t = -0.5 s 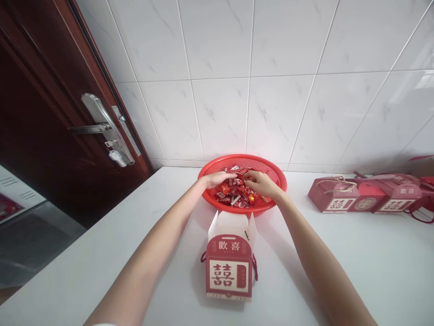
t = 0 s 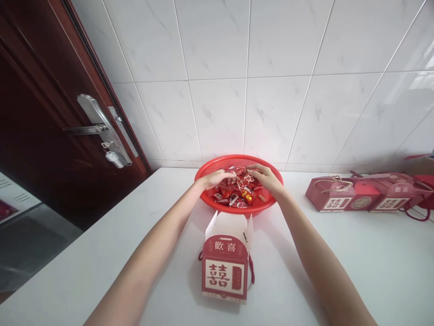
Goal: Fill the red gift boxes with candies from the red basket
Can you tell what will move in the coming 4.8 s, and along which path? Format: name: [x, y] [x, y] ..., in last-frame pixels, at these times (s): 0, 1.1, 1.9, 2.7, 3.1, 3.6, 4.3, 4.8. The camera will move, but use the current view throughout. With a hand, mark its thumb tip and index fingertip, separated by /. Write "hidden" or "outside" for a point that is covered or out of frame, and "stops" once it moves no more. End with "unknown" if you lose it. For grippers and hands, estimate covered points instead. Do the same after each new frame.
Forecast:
handful of red wrapped candies: hidden [222, 171] [223, 172] [223, 173] [224, 174] [209, 166] [212, 167] [215, 167]
left hand: [242, 177]/[239, 180] [237, 173]/[233, 171] [235, 175]/[231, 174] [234, 173]/[234, 169] [237, 172]/[235, 172] [225, 165]/[220, 163] [226, 167]/[221, 164] [228, 168]/[223, 166]
right hand: [249, 170]/[245, 170] [247, 169]/[245, 169] [253, 162]/[254, 165] [242, 178]/[239, 169] [245, 182]/[236, 177] [245, 187]/[234, 181] [238, 208]/[222, 199] [232, 199]/[225, 187]

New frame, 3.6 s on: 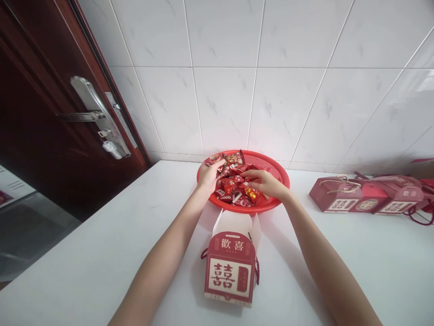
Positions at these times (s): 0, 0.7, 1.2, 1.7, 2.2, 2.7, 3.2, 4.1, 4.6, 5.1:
orange-red candy with gold lettering: hidden hidden hidden hidden [244, 173] [250, 159] [262, 153] [258, 159] [259, 163] [257, 160]
dark brown candy packet with gold print: [233, 160] [237, 163] [239, 166] [238, 161] [242, 161] [235, 145] [245, 153] [245, 153] [252, 153] hidden
handful of red wrapped candies: [214, 161] [217, 162] [219, 162] [220, 164] [222, 163] [208, 151] [214, 153] [222, 162] stops
left hand: [231, 160]/[225, 158] [232, 163]/[226, 159] [234, 164]/[228, 162] [234, 164]/[230, 161] [239, 164]/[236, 160] [225, 150]/[221, 147] [233, 158]/[231, 151] [246, 155]/[242, 166] [252, 160]/[248, 168] [250, 155]/[245, 166]
right hand: [250, 185]/[238, 177] [241, 206]/[224, 195] [236, 196]/[229, 183] [245, 173]/[242, 167] [244, 169]/[245, 163] [249, 161]/[250, 160] [257, 158]/[258, 158] [252, 164]/[256, 159] [249, 168]/[255, 164] [249, 170]/[254, 158]

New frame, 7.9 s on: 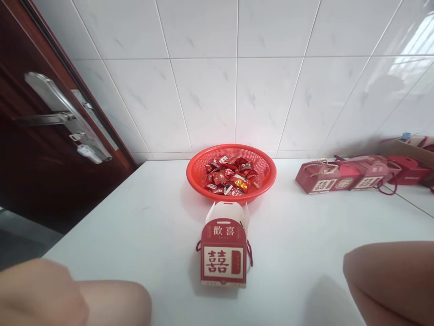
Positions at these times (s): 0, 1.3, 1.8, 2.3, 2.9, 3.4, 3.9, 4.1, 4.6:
handful of red wrapped candies: hidden hidden hidden [186, 170] [198, 170] [203, 169] [199, 169] stops

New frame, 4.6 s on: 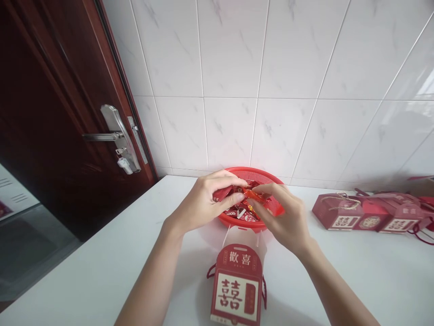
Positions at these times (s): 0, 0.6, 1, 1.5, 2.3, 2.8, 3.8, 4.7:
orange-red candy with gold lettering: [253, 196] [255, 196] [254, 194] [254, 194] [257, 185] [258, 186] [260, 185] [256, 195]
dark brown candy packet with gold print: hidden hidden hidden hidden hidden hidden [252, 200] [246, 188]
left hand: [243, 195]/[249, 190] [249, 194]/[251, 197] [250, 194]/[251, 199] [250, 193]/[252, 197] [248, 181]/[244, 189] [250, 184]/[247, 187] [254, 190]/[243, 199] [243, 171]/[245, 181]
right hand: [251, 198]/[252, 196] [254, 199]/[249, 195] [254, 199]/[253, 198] [257, 196]/[256, 197] [262, 193]/[263, 184] [264, 188]/[266, 191] [269, 188]/[273, 189] [263, 192]/[264, 195]

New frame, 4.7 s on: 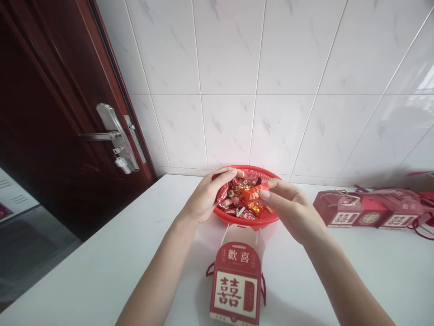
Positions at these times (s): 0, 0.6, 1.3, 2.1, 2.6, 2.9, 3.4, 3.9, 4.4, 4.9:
open red gift box with cord handles: [237, 273] [237, 273] [237, 273] [248, 277] [242, 268] stops
orange-red candy with gold lettering: [254, 193] [261, 187] [258, 224] [258, 250] [232, 279] [232, 279] [232, 279] hidden hidden hidden
dark brown candy packet with gold print: [243, 186] [255, 179] [247, 231] [247, 276] stops
handful of red wrapped candies: [223, 193] [228, 193] [228, 227] [238, 228] [239, 227] [241, 219] [242, 221] [234, 216] [237, 223] [240, 260]
left hand: [240, 169]/[243, 179] [246, 181]/[250, 179] [224, 244]/[227, 236] [232, 239]/[237, 237] [238, 237]/[245, 234] [251, 236]/[264, 208] [247, 249]/[261, 219] [242, 230]/[255, 206] [257, 250]/[265, 186] [234, 245]/[229, 239]
right hand: [261, 189]/[263, 193] [267, 184]/[267, 188] [255, 215]/[263, 227] [261, 249]/[253, 260] [256, 229]/[255, 235] [254, 225]/[244, 219] [262, 218]/[262, 228] [253, 224]/[252, 236] [251, 223]/[248, 235] [253, 240]/[245, 250]

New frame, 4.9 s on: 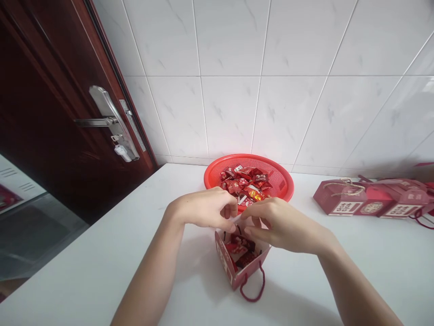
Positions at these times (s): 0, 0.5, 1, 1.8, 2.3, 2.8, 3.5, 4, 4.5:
left hand: [234, 231]/[230, 226] [231, 225]/[229, 226] [227, 219]/[232, 222] [227, 218]/[237, 225] [231, 224]/[236, 226] [232, 227]/[238, 225] [232, 211]/[236, 210] [229, 212]/[233, 208] [224, 217]/[231, 211]
right hand: [254, 227]/[246, 237] [259, 214]/[264, 224] [264, 230]/[265, 241] [278, 244]/[271, 241] [278, 244]/[271, 241] [278, 244]/[267, 239] [261, 237]/[252, 223] outside outside

